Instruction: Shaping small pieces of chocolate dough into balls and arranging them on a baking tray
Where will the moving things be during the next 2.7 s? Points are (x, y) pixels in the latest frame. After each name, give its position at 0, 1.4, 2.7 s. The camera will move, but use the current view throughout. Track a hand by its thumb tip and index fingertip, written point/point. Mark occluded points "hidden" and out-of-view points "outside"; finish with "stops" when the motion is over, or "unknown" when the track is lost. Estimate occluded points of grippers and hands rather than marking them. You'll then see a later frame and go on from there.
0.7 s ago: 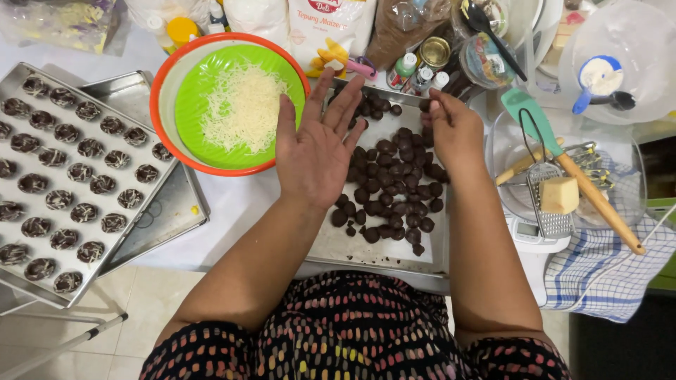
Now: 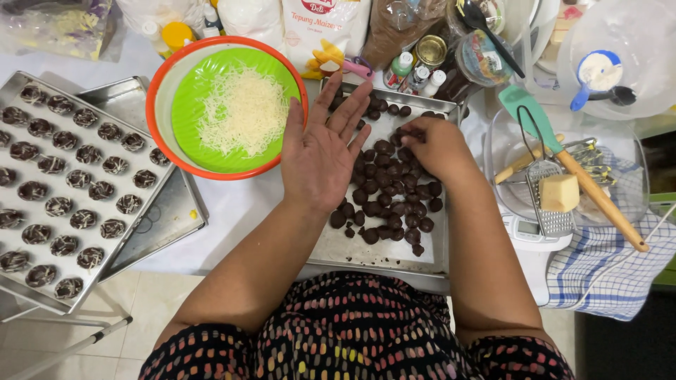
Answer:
left hand: (294, 100)/(339, 73) (380, 127)/(394, 103) (343, 106)/(399, 98)
right hand: (405, 140)/(404, 132) (370, 173)/(363, 170) (374, 176)/(352, 152)

